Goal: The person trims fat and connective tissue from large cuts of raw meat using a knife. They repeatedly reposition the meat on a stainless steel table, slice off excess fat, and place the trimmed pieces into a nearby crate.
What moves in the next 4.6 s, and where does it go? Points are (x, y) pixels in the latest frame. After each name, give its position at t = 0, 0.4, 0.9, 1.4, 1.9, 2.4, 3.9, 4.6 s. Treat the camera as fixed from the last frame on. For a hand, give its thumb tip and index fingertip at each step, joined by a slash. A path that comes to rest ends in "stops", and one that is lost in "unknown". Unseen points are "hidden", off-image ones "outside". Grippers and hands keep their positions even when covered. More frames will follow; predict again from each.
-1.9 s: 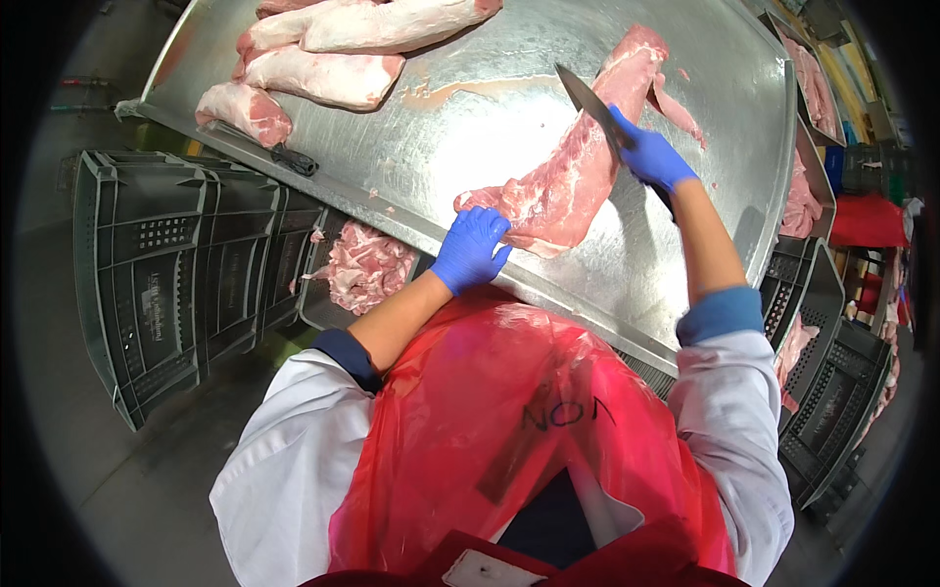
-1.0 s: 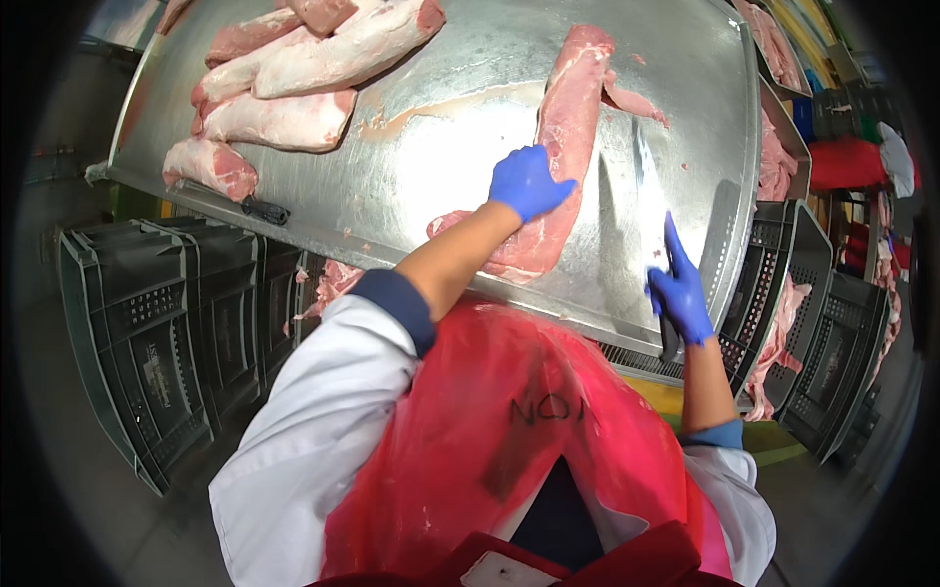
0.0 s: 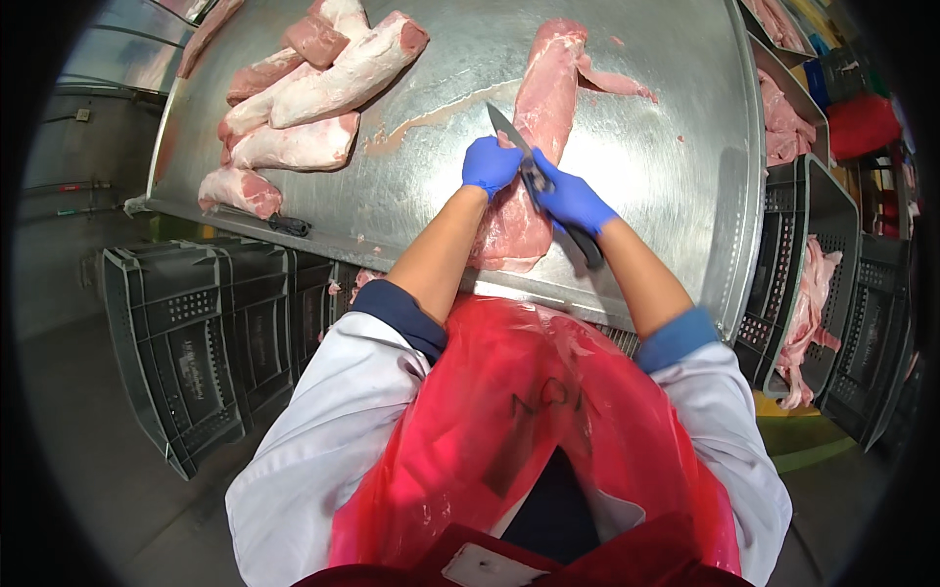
large black-handled butcher knife: (538, 179) (527, 188) (509, 219) (542, 281) (498, 267) (660, 245) (668, 214) (666, 190)
long pork loin: (539, 144) (535, 148) (522, 159) (522, 159) (522, 159) (522, 159) (506, 144) (655, 120)
ragged strip of pink meat: (501, 179) (489, 183) (463, 190) (445, 196) (272, 221) (318, 330) hidden hidden
left hand: (514, 142)/(510, 156) (507, 159)/(512, 161) (467, 169)/(470, 173) (428, 151)/(427, 163) (75, 287)/(78, 219) (278, 340)/(270, 334) (475, 225)/(439, 202) (582, 157)/(560, 113)
right hand: (546, 198)/(541, 156) (532, 201)/(523, 161) (527, 240)/(511, 200) (546, 278)/(512, 231) (538, 286)/(491, 241) (666, 276)/(667, 225) (671, 249)/(679, 198) (662, 213)/(681, 170)

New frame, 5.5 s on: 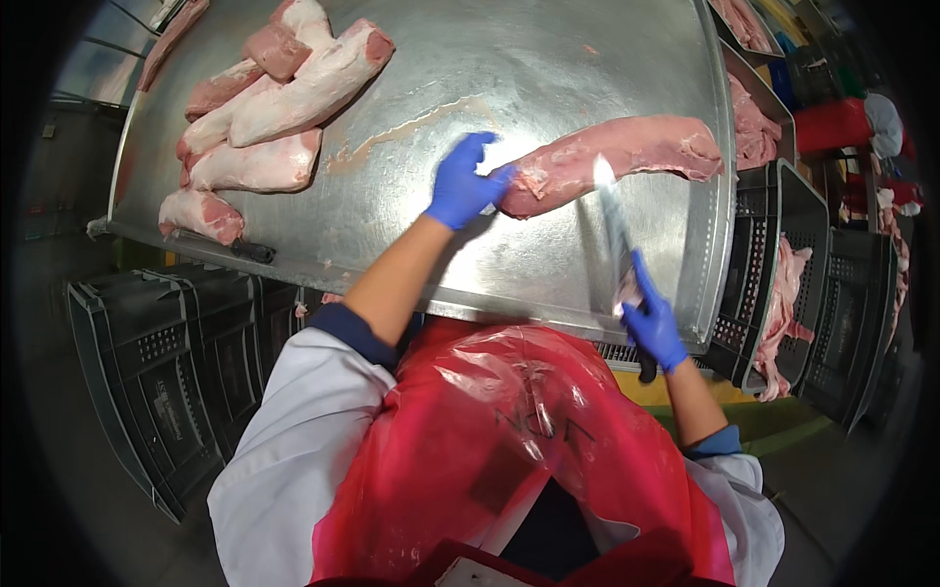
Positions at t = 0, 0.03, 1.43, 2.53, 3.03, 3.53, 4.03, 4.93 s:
large black-handled butcher knife: (623, 271) (635, 255) (545, 202) (575, 206) (526, 232) (499, 276) (654, 279) (715, 295)
long pork loin: (613, 150) (618, 152) (605, 160) (622, 167) (605, 172) (600, 176) (615, 165) (584, 196)
thin meat sliver: hidden hidden hidden hidden (500, 187) (403, 237) hidden hidden
left hand: (499, 171)/(487, 147) (522, 182)/(512, 158) (399, 205)/(394, 207) (515, 198)/(506, 201) (500, 184)/(492, 193) (385, 252)/(379, 255) (569, 231)/(570, 176) (593, 270)/(594, 249)
right hand: (623, 301)/(636, 248) (631, 286)/(646, 235) (555, 235)/(563, 184) (574, 218)/(591, 171) (533, 259)/(536, 211) (516, 291)/(516, 240) (642, 305)/(678, 267) (702, 316)/(729, 288)

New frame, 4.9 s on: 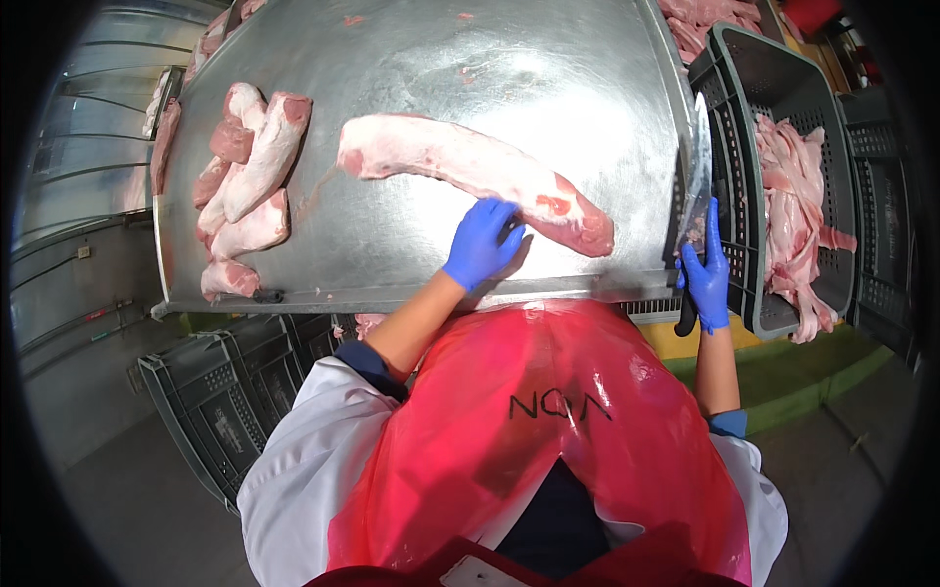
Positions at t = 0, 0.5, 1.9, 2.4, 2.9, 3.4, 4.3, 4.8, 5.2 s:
large black-handled butcher knife: (695, 217) (664, 219) (596, 220) (553, 170) (533, 181) (526, 150) (533, 179) (466, 141) (435, 176)
long pork loin: (477, 166) (485, 166) (475, 159) (477, 151) (467, 138) stops
long strip of pork fat: hidden hidden hidden (539, 136) (517, 110) (487, 165) (486, 133) (462, 116) (443, 130)
left hand: (527, 232)/(521, 210) (557, 197)/(553, 191) (536, 134)/(537, 129) (541, 108)/(537, 109) (495, 87)/(500, 88) (485, 177)/(467, 150) (552, 115)/(533, 103) (560, 113)/(539, 97) (553, 113)/(528, 89)
right hand: (684, 248)/(712, 204) (658, 249)/(682, 202) (596, 227)/(582, 179) (560, 184)/(544, 143) (539, 193)/(527, 152) (532, 165)/(530, 116) (541, 201)/(541, 182) (465, 168)/(463, 150) (440, 202)/(441, 167)

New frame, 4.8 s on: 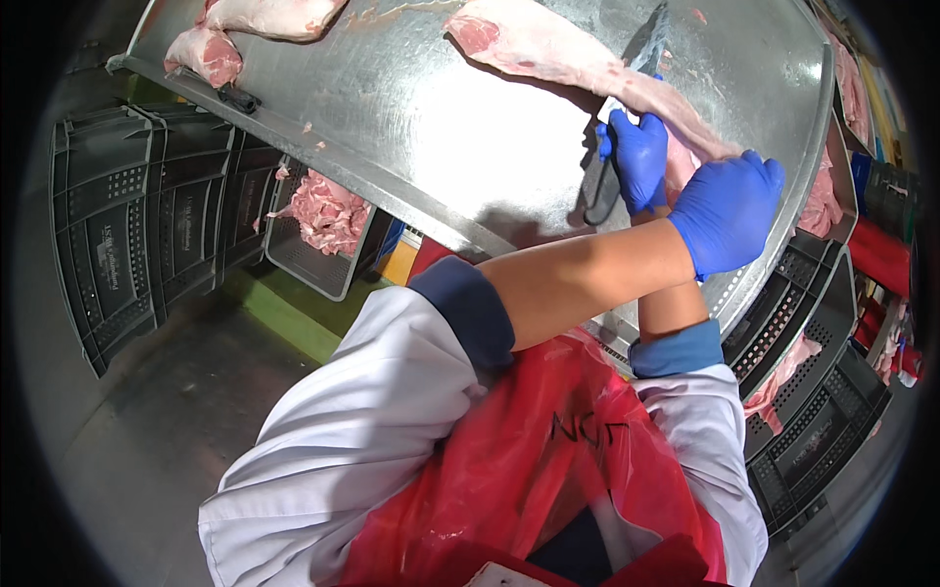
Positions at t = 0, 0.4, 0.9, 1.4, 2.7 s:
large black-handled butcher knife: (618, 112) (555, 109) (497, 91) (422, 96) (536, 237)
long strip of pork fat: (664, 103) (650, 101) (613, 98) (580, 66) (411, 161)
left hand: (749, 206)/(749, 177) (769, 222)/(772, 183) (785, 281)/(790, 225) (814, 371)/(841, 285) (457, 167)/(450, 159)
right hand: (598, 133)/(603, 114) (540, 139)/(565, 106) (479, 111)/(500, 81) (407, 108)/(444, 72) (552, 272)/(553, 206)

